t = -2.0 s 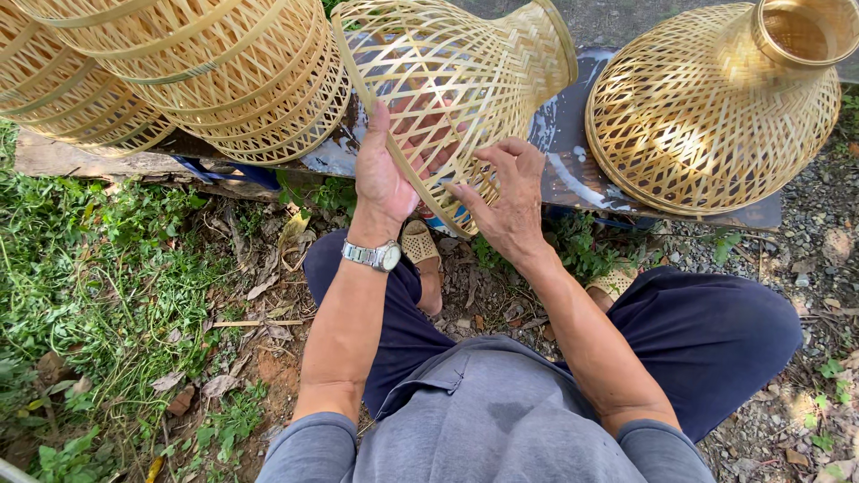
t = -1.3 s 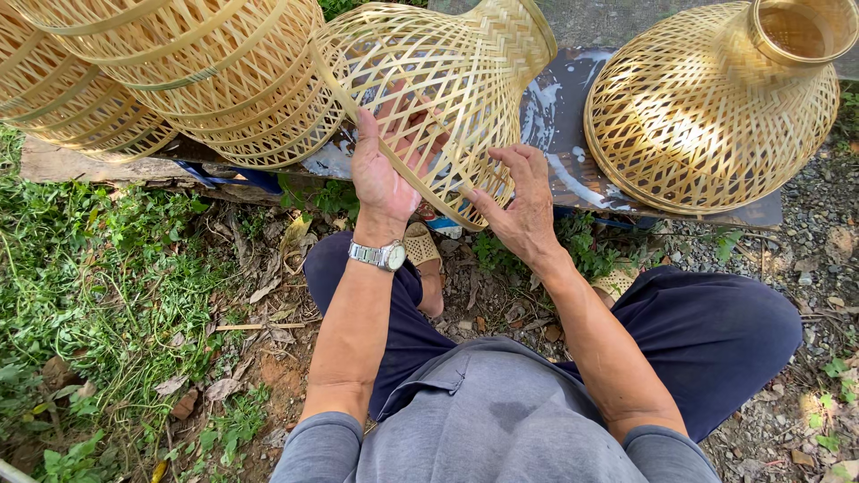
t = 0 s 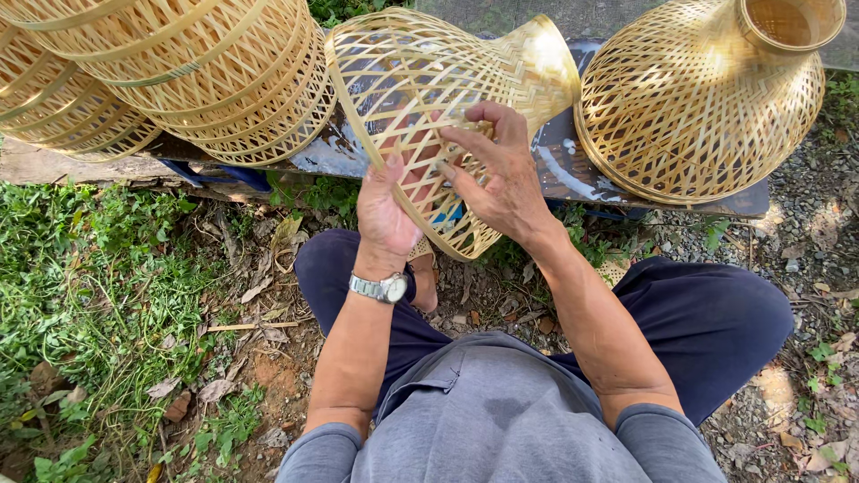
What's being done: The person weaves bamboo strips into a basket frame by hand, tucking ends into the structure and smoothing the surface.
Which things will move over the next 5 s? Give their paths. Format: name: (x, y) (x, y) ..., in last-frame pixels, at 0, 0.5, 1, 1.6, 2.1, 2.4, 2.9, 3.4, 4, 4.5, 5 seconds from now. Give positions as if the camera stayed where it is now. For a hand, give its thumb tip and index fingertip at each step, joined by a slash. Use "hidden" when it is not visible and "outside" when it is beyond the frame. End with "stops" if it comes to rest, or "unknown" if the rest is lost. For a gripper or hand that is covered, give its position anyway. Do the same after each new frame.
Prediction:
woven bamboo bell-shaped basket: (450, 114) (458, 127) (466, 128) (443, 112) (465, 80) (443, 83) (448, 78) (466, 99) (481, 118) (492, 118) (495, 119)
left hand: (395, 153)/(410, 117) (356, 130)/(407, 103) (373, 123)/(420, 94) (322, 57)/(372, 39) (387, 137)/(426, 106) (379, 123)/(418, 95) (389, 131)/(421, 98) (406, 172)/(433, 140) (386, 131)/(390, 121) (398, 132)/(400, 104) (421, 141)/(415, 96)
right hand: (448, 169)/(452, 135) (474, 195)/(479, 157) (476, 201)/(482, 157) (544, 85)/(567, 51) (561, 14)/(560, 27) (511, 70)/(535, 46) (444, 150)/(467, 133) (544, 98)/(603, 55) (578, 119)/(609, 90) (582, 122)/(615, 98) (588, 121)/(621, 96)

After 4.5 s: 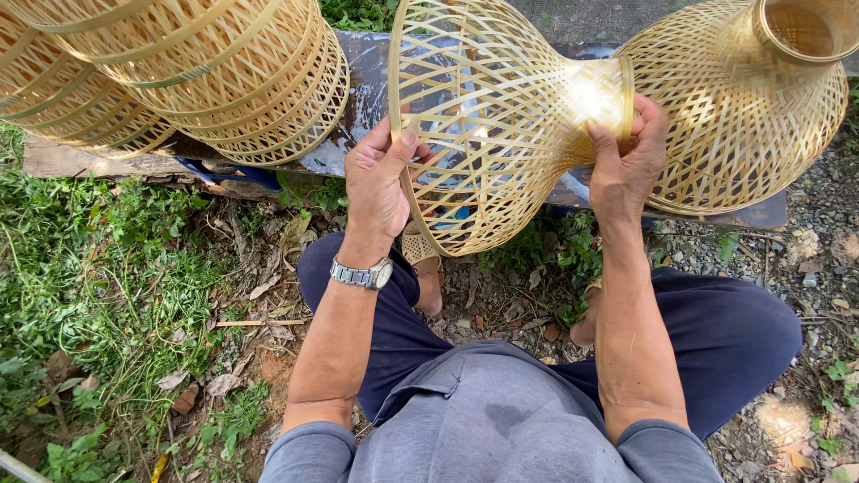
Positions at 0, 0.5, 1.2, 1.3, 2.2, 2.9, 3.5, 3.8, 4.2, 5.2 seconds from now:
woven bamboo bell-shaped basket: (503, 118) (507, 119) (507, 118) (504, 115) (482, 103) (494, 102) (482, 117) (476, 110) (463, 92) (483, 87)
left hand: (409, 131)/(411, 103) (431, 140)/(427, 95) (419, 155)/(424, 99) (416, 152)/(421, 96) (386, 117)/(430, 95) (411, 138)/(446, 115) (377, 102)/(417, 86) (338, 101)/(394, 87) (405, 146)/(440, 120) (419, 146)/(454, 119)
right hand: (594, 123)/(629, 99) (601, 122)/(635, 97) (600, 121)/(635, 100) (598, 120)/(633, 97) (576, 54)/(599, 20) (475, 182)/(493, 156) (589, 86)/(640, 39) (572, 44)/(580, 49) (520, 95)/(546, 69) (466, 169)/(485, 150)

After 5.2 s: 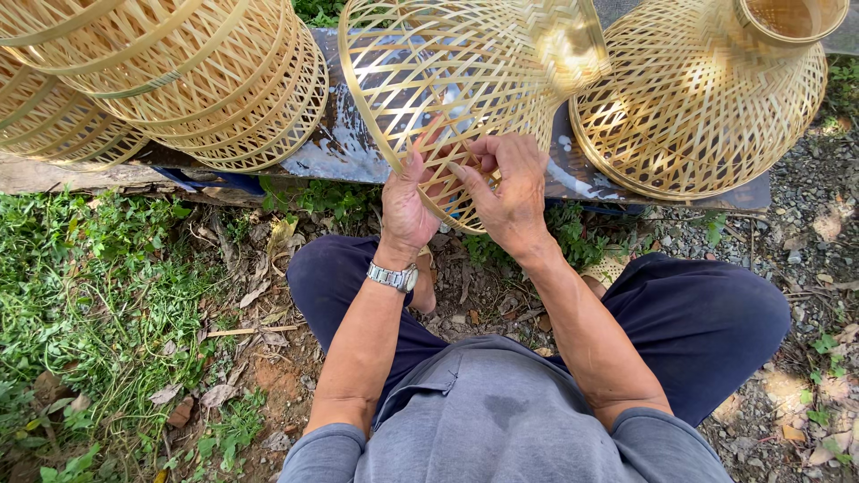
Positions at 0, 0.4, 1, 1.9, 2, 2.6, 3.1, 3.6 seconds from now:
woven bamboo bell-shaped basket: (470, 87) (463, 91) (451, 85) (448, 78) (459, 78) (475, 77) (484, 79) (484, 89)
left hand: (407, 150)/(441, 120) (394, 144)/(433, 117) (376, 132)/(408, 92) (384, 118)/(422, 90) (387, 114)/(431, 89) (390, 99)/(444, 81) (393, 89)/(447, 77) (382, 86)/(441, 77)
right hand: (455, 171)/(473, 152) (463, 173)/(480, 150) (485, 171)/(505, 133) (452, 183)/(456, 141) (431, 182)/(431, 129) (447, 194)/(448, 146) (458, 204)/(462, 165) (480, 188)/(499, 151)

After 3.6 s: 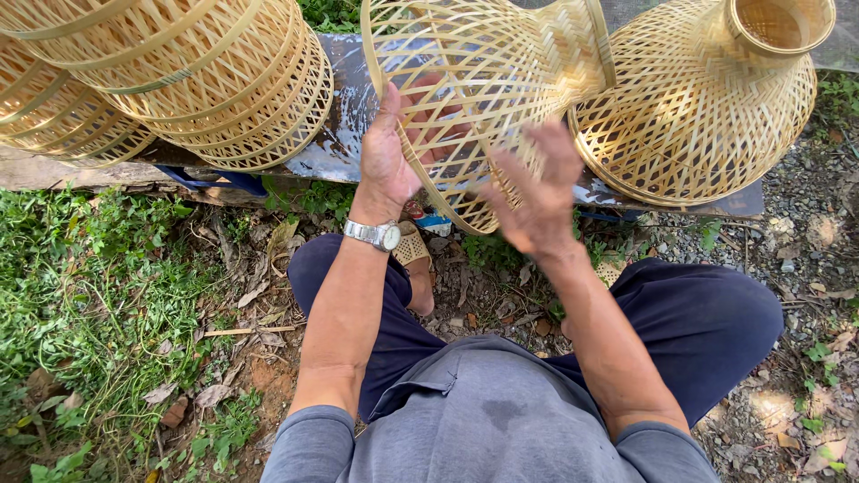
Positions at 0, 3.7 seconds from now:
woven bamboo bell-shaped basket: (481, 91) (456, 69)
left hand: (382, 87)/(439, 79) (389, 105)/(370, 85)
right hand: (476, 188)/(495, 152) outside

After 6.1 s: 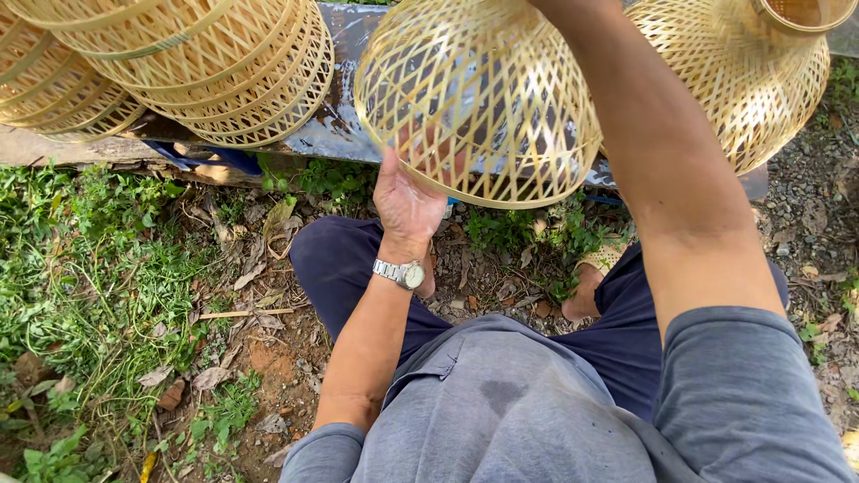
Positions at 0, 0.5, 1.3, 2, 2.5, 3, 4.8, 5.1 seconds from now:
woven bamboo bell-shaped basket: (481, 87) (464, 91) (465, 88) (456, 86) (444, 94) stops
left hand: (385, 149)/(411, 118) (383, 147)/(420, 119) (385, 146)/(432, 115) (364, 149)/(418, 115) (352, 155)/(403, 127) (357, 152)/(410, 128) (356, 147)/(414, 126) (341, 143)/(399, 127)

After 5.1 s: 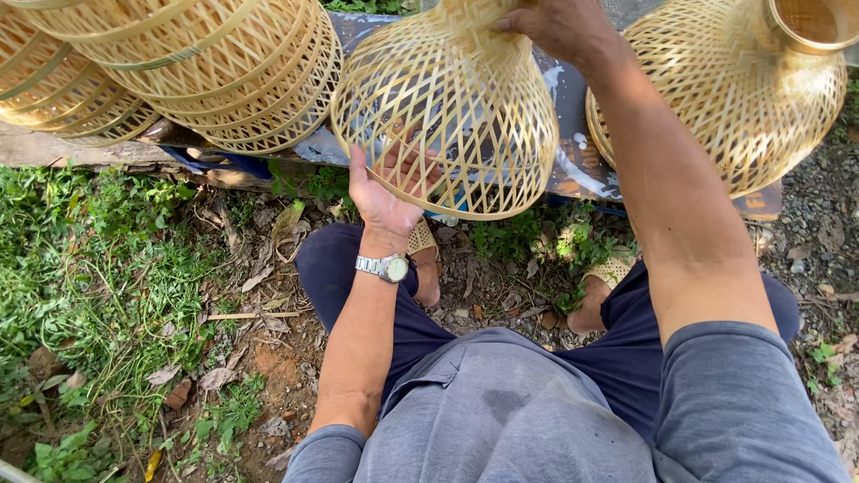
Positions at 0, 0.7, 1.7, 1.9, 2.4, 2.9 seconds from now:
woven bamboo bell-shaped basket: (448, 101) outside (444, 58) (458, 50) outside outside
left hand: (349, 146)/(407, 131) (410, 147)/(417, 135) (412, 147)/(417, 137) (422, 151)/(426, 149) (374, 152)/(375, 148) (394, 149)/(394, 146)
right hand: (492, 27)/(499, 3) outside (438, 33)/(444, 16) (467, 19)/(476, 7) (666, 69)/(684, 63) outside

